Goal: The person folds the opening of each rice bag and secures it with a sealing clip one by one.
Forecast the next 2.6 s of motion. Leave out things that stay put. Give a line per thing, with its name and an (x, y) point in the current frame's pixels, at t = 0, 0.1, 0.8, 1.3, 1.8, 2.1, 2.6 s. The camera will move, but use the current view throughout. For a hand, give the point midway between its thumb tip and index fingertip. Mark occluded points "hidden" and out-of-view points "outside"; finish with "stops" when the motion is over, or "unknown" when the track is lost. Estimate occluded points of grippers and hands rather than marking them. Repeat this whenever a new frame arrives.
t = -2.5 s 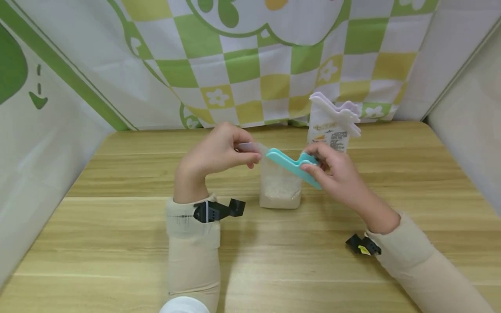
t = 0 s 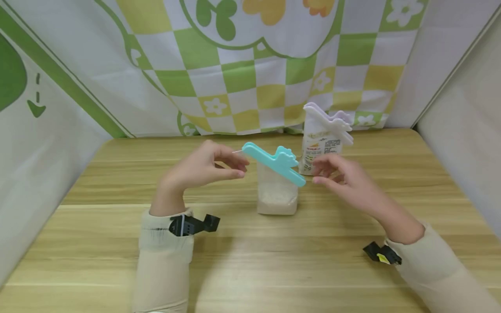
turquoise sealing clip: (276, 163) (276, 163) (276, 163) (274, 164) (262, 157) (257, 153) hidden
clear plastic bag of rice: (277, 189) (277, 189) (277, 189) (275, 189) (264, 182) (260, 178) hidden
left hand: (240, 171) (237, 173) (255, 190) (256, 191) (246, 186) (242, 181) unknown
right hand: (301, 172) (301, 179) (282, 194) (280, 194) (270, 188) (266, 183) unknown

